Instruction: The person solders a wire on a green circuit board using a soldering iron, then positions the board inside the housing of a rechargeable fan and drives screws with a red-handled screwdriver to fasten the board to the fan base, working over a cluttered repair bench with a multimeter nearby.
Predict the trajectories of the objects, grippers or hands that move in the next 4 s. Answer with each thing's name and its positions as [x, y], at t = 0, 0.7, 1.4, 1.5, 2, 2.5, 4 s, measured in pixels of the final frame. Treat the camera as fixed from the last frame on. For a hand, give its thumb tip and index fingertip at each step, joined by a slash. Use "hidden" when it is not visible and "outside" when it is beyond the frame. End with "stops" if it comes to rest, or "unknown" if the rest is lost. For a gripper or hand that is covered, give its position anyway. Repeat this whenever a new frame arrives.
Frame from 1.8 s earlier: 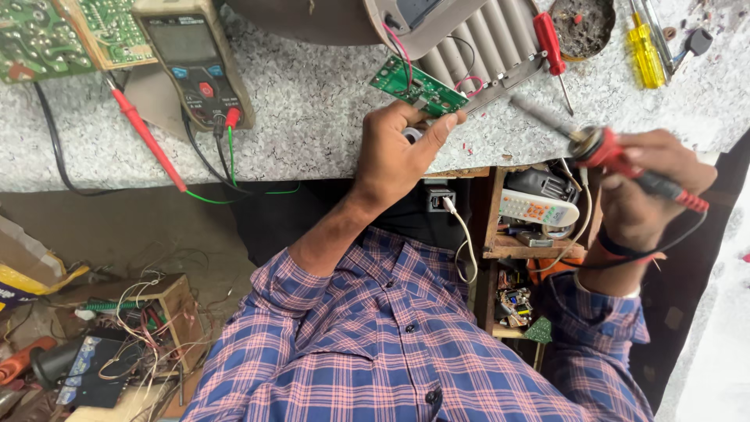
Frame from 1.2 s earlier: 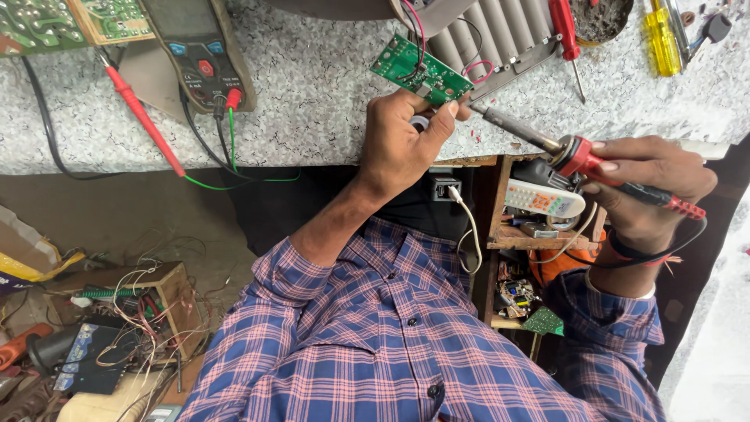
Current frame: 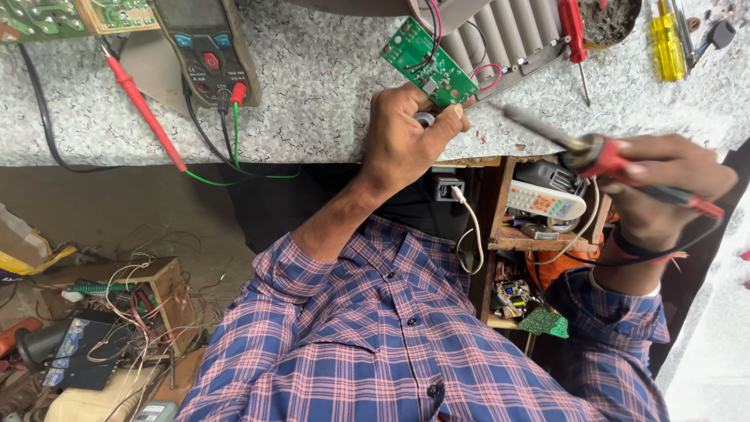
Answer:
red soldering iron: [605, 158] [658, 113] [679, 146] [708, 138] [549, 56] [597, 42] [629, 172]
small green circuit board: [429, 66] [428, 65] [434, 74] [429, 78] [442, 83] [459, 80] [505, 69]
small white solder spool: [424, 120] [420, 120] [410, 104] [412, 111] [421, 148] [432, 196] hidden
left hand: [461, 106]/[464, 106] [462, 110]/[468, 105] [461, 104]/[448, 118] [458, 102]/[439, 124] [470, 98]/[472, 108] [496, 190]/[478, 185] [501, 46]/[506, 42]
right hand: [607, 177]/[629, 170] [666, 141]/[693, 114] [694, 197]/[732, 142] [714, 201]/outside [482, 106]/[536, 106] [508, 91]/[569, 103] [659, 201]/[662, 171]

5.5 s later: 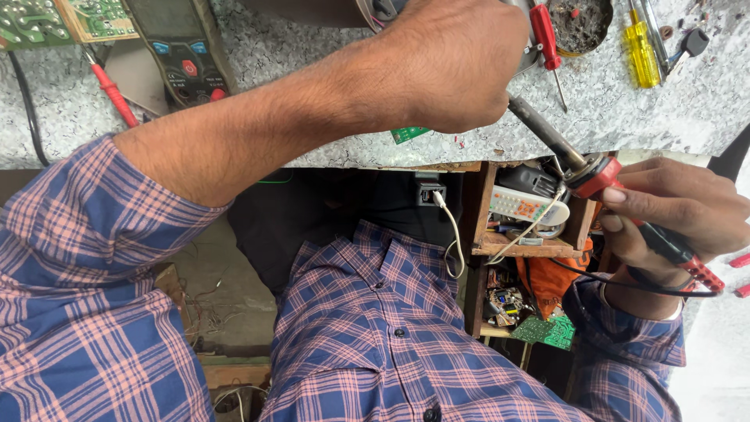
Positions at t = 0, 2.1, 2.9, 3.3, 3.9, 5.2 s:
red soldering iron: [602, 179] outside stops
small green circuit board: [412, 129] [378, 77] [405, 82] [411, 82] [404, 74] [425, 87]
left hand: [469, 77]/[464, 86] [425, 80]/[477, 4] [429, 85]/[469, 32] [429, 97]/[477, 38] [445, 100]/[463, 66] [352, 91]/[338, 77]
right hand: [601, 206]/[612, 189] outside [467, 93]/[456, 92] [470, 97]/[460, 97] [468, 97]/[458, 96] [449, 113]/[474, 62]

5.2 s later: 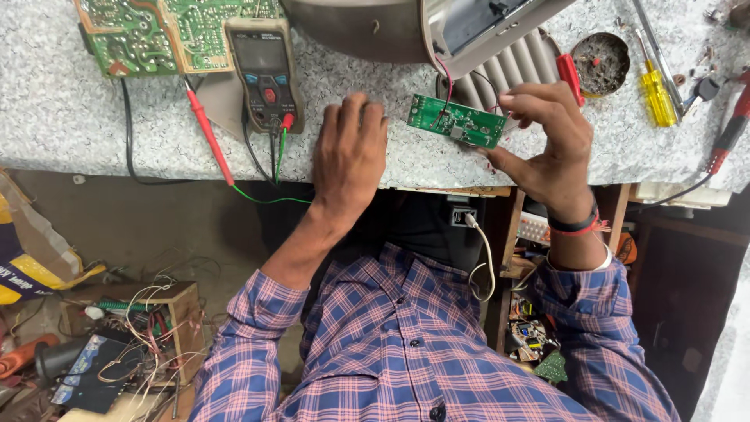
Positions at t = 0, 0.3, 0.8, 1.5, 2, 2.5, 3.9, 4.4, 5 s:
small green circuit board: [457, 122] [490, 109] [523, 79] [518, 39] [508, 72] [457, 122] [458, 111] [459, 118] [454, 125]
left hand: [388, 124]/[378, 111] [386, 122]/[370, 98] [476, 108]/[478, 65] [493, 26]/[503, 2] [481, 97]/[485, 77] [480, 138]/[468, 86] [468, 96]/[476, 72] [473, 106]/[476, 73] [470, 113]/[473, 74]
right hand: [479, 145]/[504, 101] [514, 131]/[530, 90] [551, 83]/[512, 83] [532, 54]/[494, 66] [511, 74]/[507, 75] [484, 96]/[491, 88] [472, 96]/[480, 99] [479, 99]/[483, 101] [474, 102]/[480, 104]

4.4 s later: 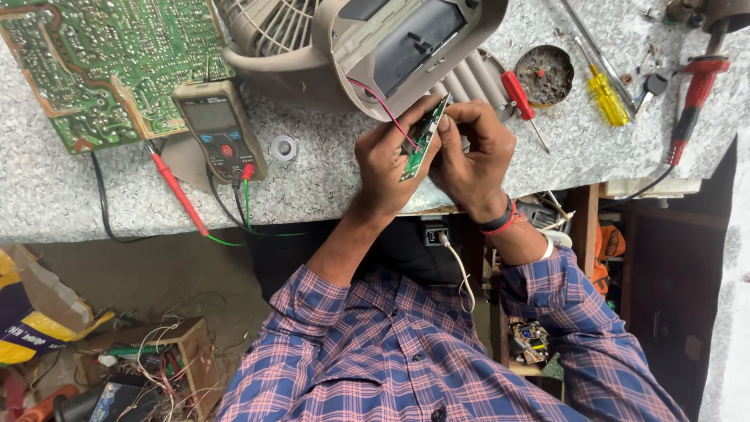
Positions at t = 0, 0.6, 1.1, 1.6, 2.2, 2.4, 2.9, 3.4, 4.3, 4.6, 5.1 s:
small green circuit board: [425, 137] [420, 144] [406, 139] [422, 149] [453, 21] [449, 14] [422, 27] [440, 20] [437, 31] [434, 35] [432, 36]
grey rechargeable fan: [357, 41] [357, 41] [357, 41] [357, 41] [357, 41] [324, 29] [341, 30] [351, 35] [344, 42] stops
left hand: [437, 124]/[432, 94] [435, 131]/[430, 96] [428, 125]/[419, 95] [446, 147]/[440, 118] [400, 78]/[379, 40] [403, 39]/outside [384, 42]/[375, 16] [395, 42]/[383, 29] [389, 50]/[379, 39] stops
right hand: [443, 116]/[447, 117] [438, 120]/[443, 121] [437, 129]/[442, 129] [437, 139]/[447, 118] outside/[480, 3] outside [448, 11]/[449, 16] outside/[465, 6] [456, 9]/[464, 12] [466, 16]/[465, 13] [462, 14]/[462, 17]

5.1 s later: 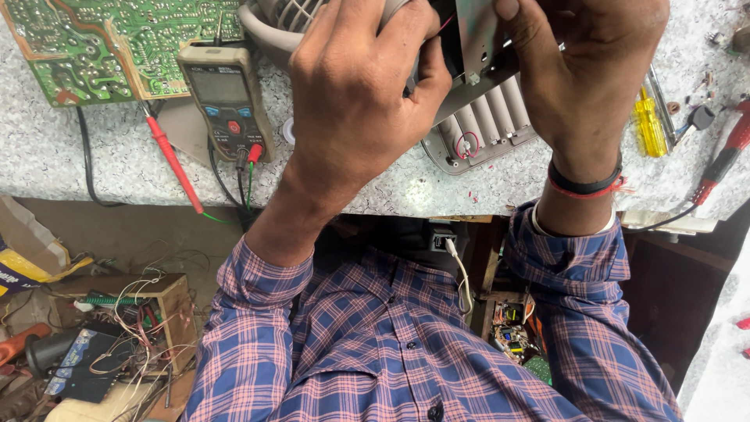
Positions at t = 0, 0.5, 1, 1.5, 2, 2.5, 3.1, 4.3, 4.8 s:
left hand: [428, 38]/[423, 30] [426, 37]/[426, 25] [444, 37]/[439, 10] [446, 39]/outside [448, 38]/[445, 1] [458, 44]/[446, 2] [477, 48]/[425, 32] [481, 38]/[426, 32] [479, 36]/[431, 25]
right hand: [516, 7]/[515, 10] [515, 6]/[514, 12] [514, 1]/[514, 13] [518, 2]/[514, 6] [520, 6]/[512, 7] outside/[511, 11] [517, 5]/[514, 9] [504, 40]/[520, 43] [507, 32]/[508, 29]

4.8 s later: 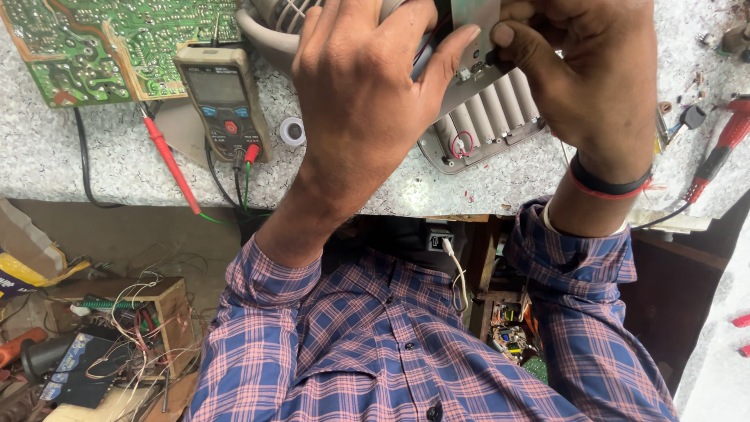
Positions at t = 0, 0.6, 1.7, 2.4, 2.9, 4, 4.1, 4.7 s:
left hand: [473, 38]/[425, 27] [472, 40]/[428, 21] [471, 39]/[429, 22] [464, 31]/[431, 15] [458, 16]/outside [470, 35]/[443, 8] [470, 34]/[443, 7] [472, 32]/[446, 1]
right hand: [500, 34]/[502, 31] [496, 37]/[498, 25] [504, 30]/[509, 32] [501, 35]/[504, 33] [494, 33]/[514, 4] [509, 17]/[523, 10] [508, 24]/[524, 6] [506, 24]/[512, 17]

